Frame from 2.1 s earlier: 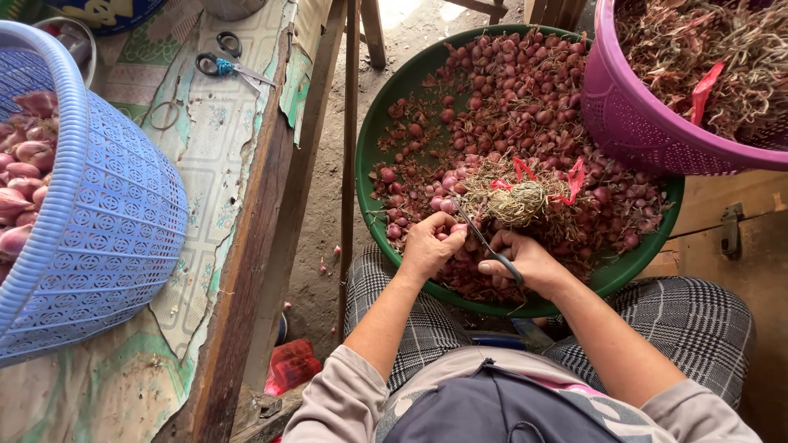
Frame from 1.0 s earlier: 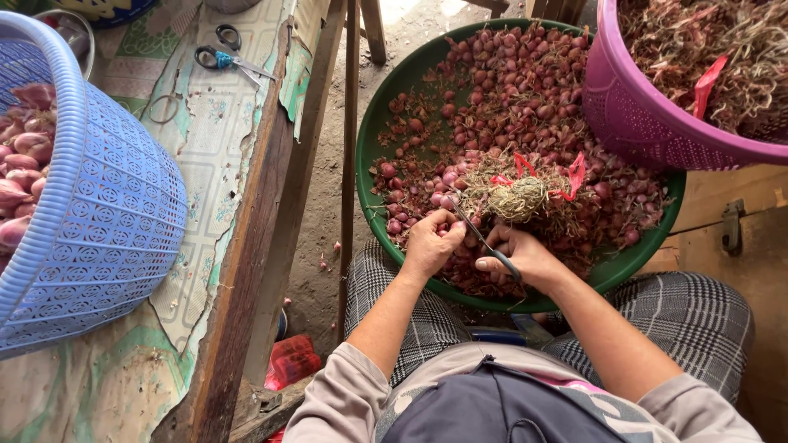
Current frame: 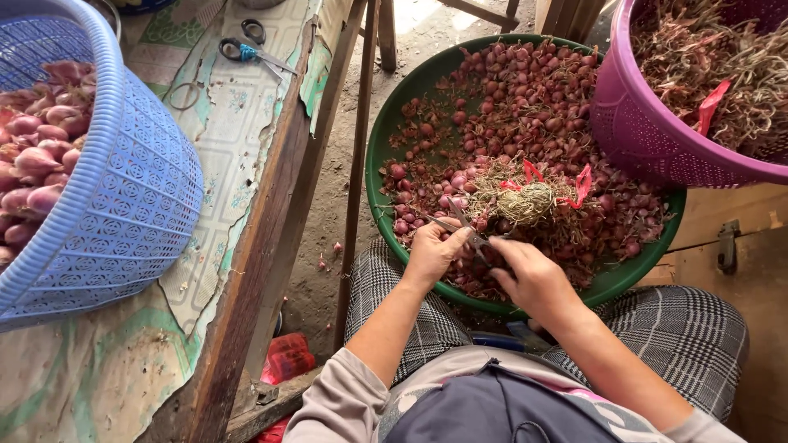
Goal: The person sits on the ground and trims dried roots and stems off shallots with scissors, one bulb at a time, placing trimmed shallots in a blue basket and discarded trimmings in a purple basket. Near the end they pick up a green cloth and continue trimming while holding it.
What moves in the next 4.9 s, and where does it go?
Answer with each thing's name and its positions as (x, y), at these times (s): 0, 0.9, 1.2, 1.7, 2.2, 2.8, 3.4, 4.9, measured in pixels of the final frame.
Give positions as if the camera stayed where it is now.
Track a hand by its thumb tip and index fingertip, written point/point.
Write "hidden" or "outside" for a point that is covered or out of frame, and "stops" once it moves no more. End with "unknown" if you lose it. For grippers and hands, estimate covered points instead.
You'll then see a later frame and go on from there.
black-handled scissors: (474, 240) (490, 249) (447, 221) (215, 130) (423, 179) (781, 416) outside outside
left hand: (466, 230)/(467, 232) (485, 232)/(491, 233) (449, 211)/(452, 204) (80, 69)/(59, 73) (428, 177)/(426, 179) outside/(765, 426) outside outside
right hand: (497, 268)/(497, 240) (517, 267)/(501, 255) (467, 245)/(465, 224) (232, 156)/(231, 128) (436, 206)/(442, 185) (732, 440)/outside outside outside

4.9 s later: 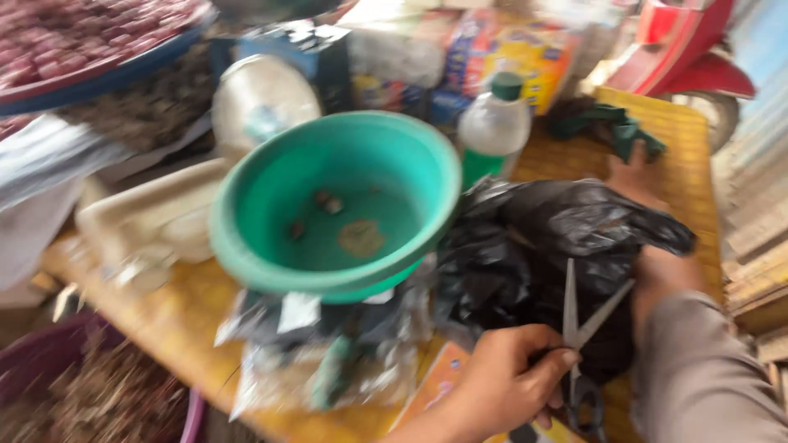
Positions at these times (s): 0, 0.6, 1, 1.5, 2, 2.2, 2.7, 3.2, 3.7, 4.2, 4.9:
black-handled scissors: (573, 351) (579, 349) (553, 442) outside outside outside outside outside outside outside outside
green cloth: (609, 127) (667, 115) (665, 217) (620, 247) (611, 325) outside outside outside outside outside outside
gray-brown rag: hidden (689, 160) (694, 322) (574, 361) stops
left hand: (573, 355)/(573, 365) (571, 359)/(575, 368) outside outside outside outside outside outside outside outside outside
right hand: (584, 167)/(608, 156) (759, 98)/(761, 82) (694, 213)/(690, 204) (634, 253)/(638, 229) outside outside outside outside outside outside outside

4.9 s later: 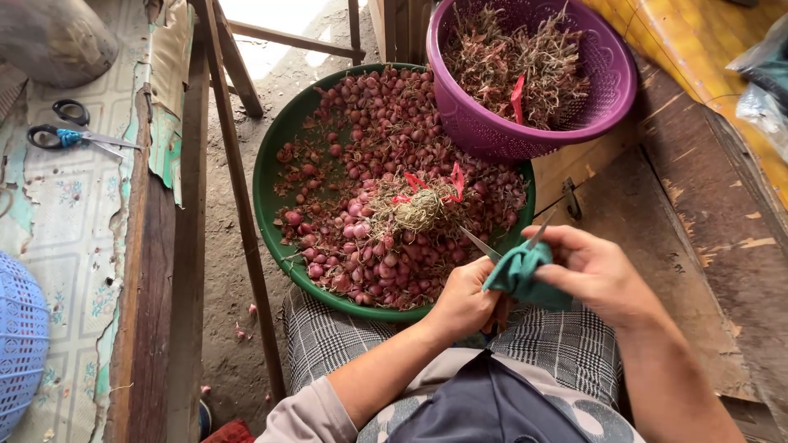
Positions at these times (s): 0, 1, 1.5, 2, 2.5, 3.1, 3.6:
black-handled scissors: (502, 263) (480, 255) (503, 269) (497, 271) (498, 260) (483, 262) (482, 262)
green cloth: (527, 274) (506, 266) (522, 275) (520, 282) (529, 253) (513, 256) (512, 250)
left hand: (508, 275)/(516, 281) (495, 275)/(502, 289) (503, 271)/(505, 290) (498, 275)/(501, 294) (499, 263)/(506, 279) (486, 274)/(484, 291) (485, 273)/(492, 280)
right hand: (542, 272)/(531, 237) (525, 249)/(522, 250) (529, 265)/(522, 252) (532, 273)/(524, 261) (528, 283)/(534, 262) (500, 276)/(517, 250) (494, 259)/(508, 253)

